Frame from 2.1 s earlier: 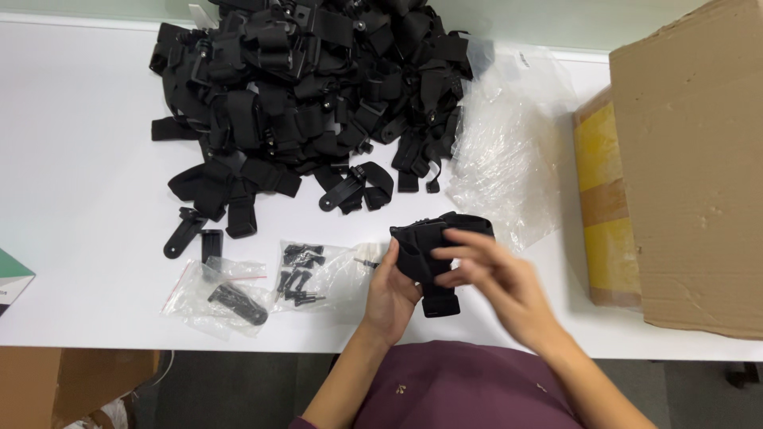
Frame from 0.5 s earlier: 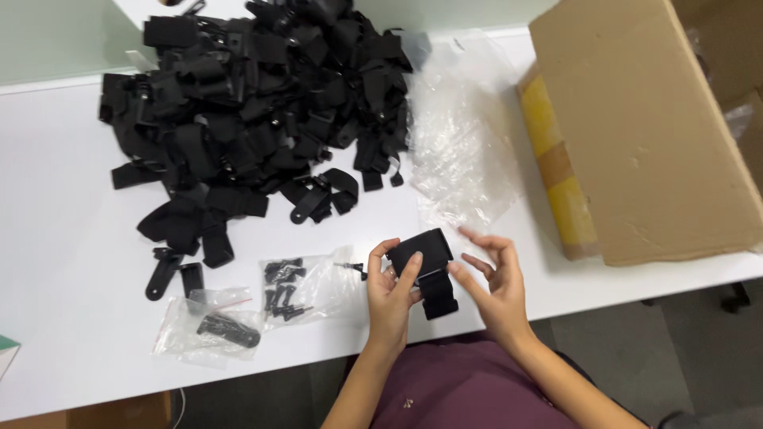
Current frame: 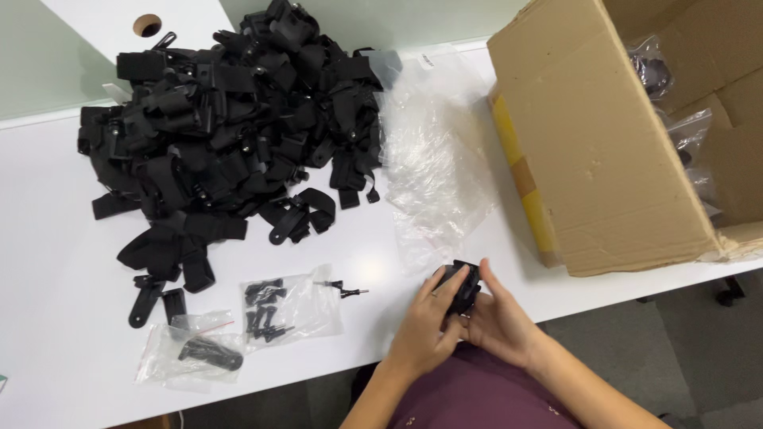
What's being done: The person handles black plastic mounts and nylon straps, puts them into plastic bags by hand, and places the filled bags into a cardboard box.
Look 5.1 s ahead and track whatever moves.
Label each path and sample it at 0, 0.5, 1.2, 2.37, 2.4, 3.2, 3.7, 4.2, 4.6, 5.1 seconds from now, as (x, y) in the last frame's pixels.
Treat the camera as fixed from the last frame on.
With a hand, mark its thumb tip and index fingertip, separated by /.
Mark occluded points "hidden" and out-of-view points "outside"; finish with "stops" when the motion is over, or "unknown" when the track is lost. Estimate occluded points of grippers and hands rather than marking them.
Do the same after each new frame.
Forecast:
black head strap with mount: (460, 286) (518, 255) (498, 243) (497, 240) (505, 236) (486, 216) (457, 251) (454, 274) (447, 283) (444, 274)
clear zip bag: (423, 248) (423, 248) (436, 243) (415, 262) (414, 265) (437, 254) (438, 267) (420, 265) stops
left hand: (450, 318)/(458, 267) (470, 278)/(440, 218) (446, 257)/(442, 217) (416, 238)/(419, 235) (416, 241)/(421, 238) (414, 259)/(418, 249) (427, 276)/(435, 248) (429, 287)/(435, 255) (432, 296)/(432, 263) (439, 298)/(438, 257)
right hand: (484, 262)/(439, 282) (524, 253)/(513, 253) (502, 254)/(495, 250) (525, 227)/(479, 231) (531, 224)/(479, 229) (504, 221)/(475, 202) (471, 281)/(465, 239) (460, 299)/(442, 257) (455, 301)/(445, 270) (453, 305)/(430, 300)

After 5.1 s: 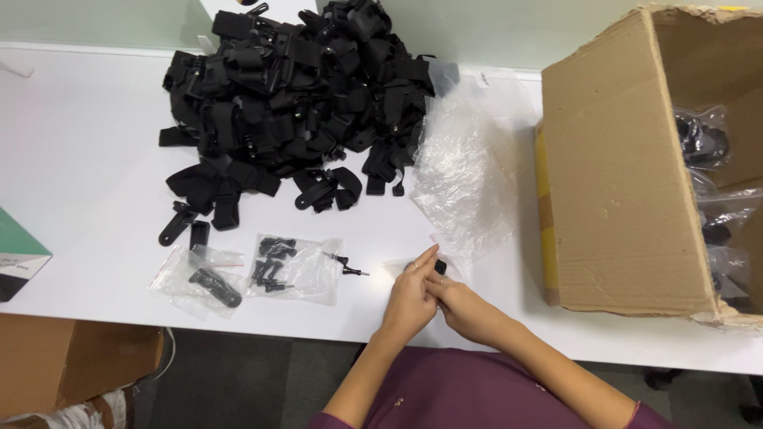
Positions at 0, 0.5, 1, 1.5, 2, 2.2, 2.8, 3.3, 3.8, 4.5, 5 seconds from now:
black head strap with mount: (438, 269) (425, 278) (418, 270) (419, 269) (419, 271) (417, 268) (419, 276) (420, 274) (423, 275) (422, 278) (427, 280)
left hand: (427, 290)/(437, 253) (407, 276)/(416, 271) (395, 275)/(389, 274) (392, 279)/(391, 267) (389, 273)/(391, 267) (387, 272)/(381, 261) (399, 282)/(394, 274) (396, 272)/(394, 271) (405, 273)/(402, 271) (414, 279)/(412, 277) (425, 283)/(421, 279)
right hand: (438, 300)/(418, 290) (453, 280)/(460, 274) (456, 272)/(448, 267) (467, 272)/(448, 263) (457, 270)/(456, 264) (458, 266)/(462, 253) (448, 274)/(448, 265) (447, 272)/(447, 265) (443, 273)/(446, 269) (437, 281)/(438, 275) (432, 284)/(434, 280)

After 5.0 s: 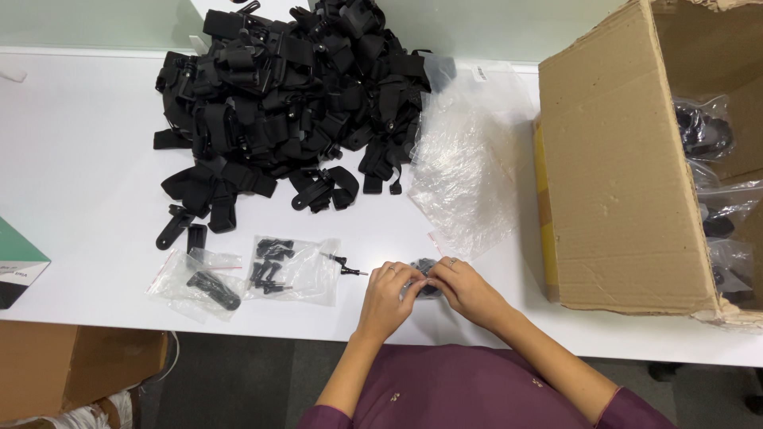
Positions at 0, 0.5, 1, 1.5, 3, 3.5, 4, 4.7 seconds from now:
black head strap with mount: (426, 279) (426, 278) (433, 287) (456, 264) outside (697, 126) (703, 114) (745, 70)
clear zip bag: (426, 276) (426, 276) (434, 284) (454, 260) outside (699, 121) (704, 111) (745, 68)
left hand: (423, 282)/(419, 278) (422, 280)/(419, 279) (423, 273)/(418, 271) (437, 254)/(410, 256) (524, 187)/(500, 168) (515, 182)/(490, 167) (491, 185)/(463, 171) (419, 220)/(376, 192)
right hand: (431, 283)/(433, 279) (429, 287)/(430, 280) (435, 281)/(450, 276) (455, 288)/(483, 275) outside (725, 81)/(715, 66) (664, 145)/(663, 101) (576, 249)/(614, 148)

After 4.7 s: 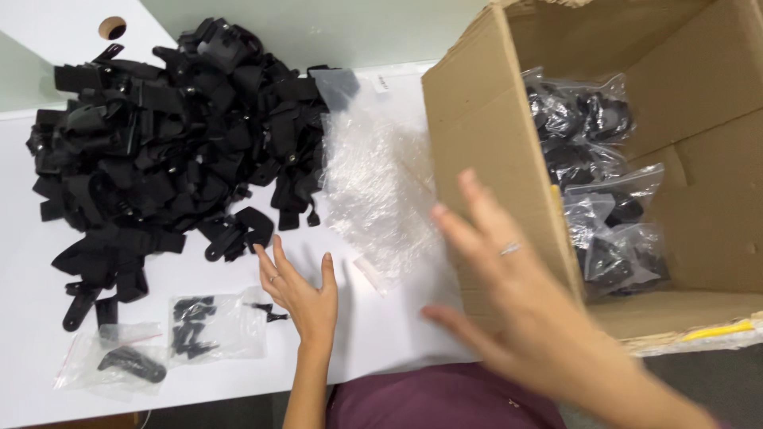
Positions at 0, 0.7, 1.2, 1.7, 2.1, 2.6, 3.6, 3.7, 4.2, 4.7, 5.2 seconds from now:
clear zip bag: (387, 262) (399, 259) (392, 292) (381, 311) (376, 318) (383, 319) (382, 323) (381, 322) (366, 305) (321, 302) (245, 324)
left hand: (330, 260)/(277, 240) (360, 294)/(348, 278) (378, 295)/(382, 287) (370, 309)/(376, 307) (368, 319)/(369, 320) (373, 319)/(379, 315) (371, 318)/(366, 313) (380, 319)/(374, 316) (370, 324)/(367, 301) (341, 328)/(338, 303) (298, 327)/(226, 298)
right hand: (429, 317)/(441, 211) (400, 281)/(403, 261) (389, 307)/(395, 279) (375, 318)/(380, 309) (371, 330)/(379, 318) (383, 321)/(383, 310) (397, 317)/(385, 313) (393, 314)/(385, 306) (384, 309)/(372, 297) (347, 307)/(323, 282) (270, 320)/(236, 303)

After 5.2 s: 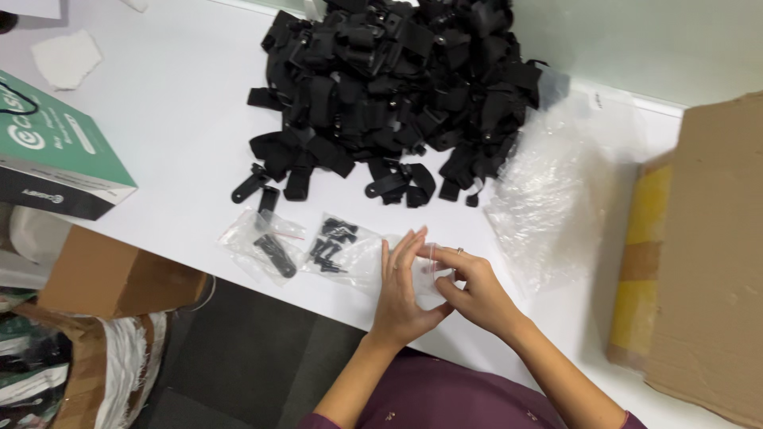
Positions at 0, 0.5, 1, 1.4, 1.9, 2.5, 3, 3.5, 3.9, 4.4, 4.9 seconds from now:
clear zip bag: (430, 276) (386, 250) (362, 248) (362, 241) (369, 245) (371, 246) (419, 258) (467, 289) (465, 310) (450, 316) (445, 321)
black plastic clip mount: (387, 184) (387, 184) (398, 183) (397, 203) (368, 239) (373, 245) (415, 258) (463, 289) (462, 312) (450, 315) (444, 321)
thin black nylon strap: (477, 191) (477, 191) (477, 191) (477, 191) (477, 191) (477, 191) (477, 191) (477, 191) (477, 191) (483, 193) (475, 220)
left hand: (459, 300)/(424, 245) (404, 258)/(374, 226) (381, 252)/(344, 227) (390, 244)/(348, 218) (399, 249)/(361, 220) (401, 249)/(370, 221) (447, 282)/(421, 234) (469, 303)/(454, 268) (461, 323)/(447, 302) (441, 325)/(433, 317) (438, 330)/(432, 324)
right hand: (441, 282)/(418, 253) (416, 235)/(412, 232) (412, 176)/(424, 169) (422, 194)/(431, 182) (374, 243)/(384, 221) (379, 250)/(384, 232) (437, 276)/(437, 269) (491, 306)/(486, 296) (497, 320)/(486, 313) (474, 227)/(472, 205) (472, 257)/(472, 251)

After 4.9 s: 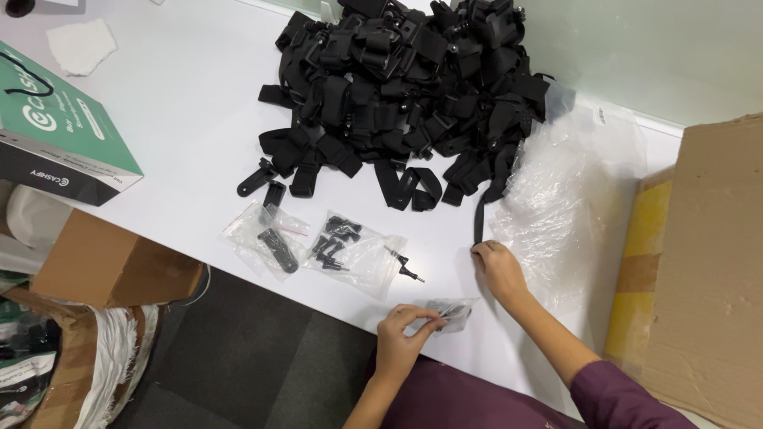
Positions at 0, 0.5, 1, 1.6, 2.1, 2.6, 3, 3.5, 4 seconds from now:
clear zip bag: (448, 315) (448, 311) (463, 285) (497, 283) (508, 292) (517, 309) (568, 320) outside outside
black plastic clip mount: (447, 315) (446, 315) (456, 281) (495, 280) (505, 293) (513, 308) (566, 316) outside outside
left hand: (442, 323)/(435, 316) (438, 316)/(434, 309) (447, 292)/(447, 271) (476, 280)/(474, 267) (491, 284)/(489, 281) (507, 296)/(500, 294) (558, 318)/(558, 314) outside outside
right hand: (475, 255)/(475, 250) (467, 310)/(461, 292) (497, 284)/(498, 272) (528, 286)/(518, 276) (528, 289)/(529, 282) (526, 302)/(531, 299) (572, 336)/(586, 324) outside outside

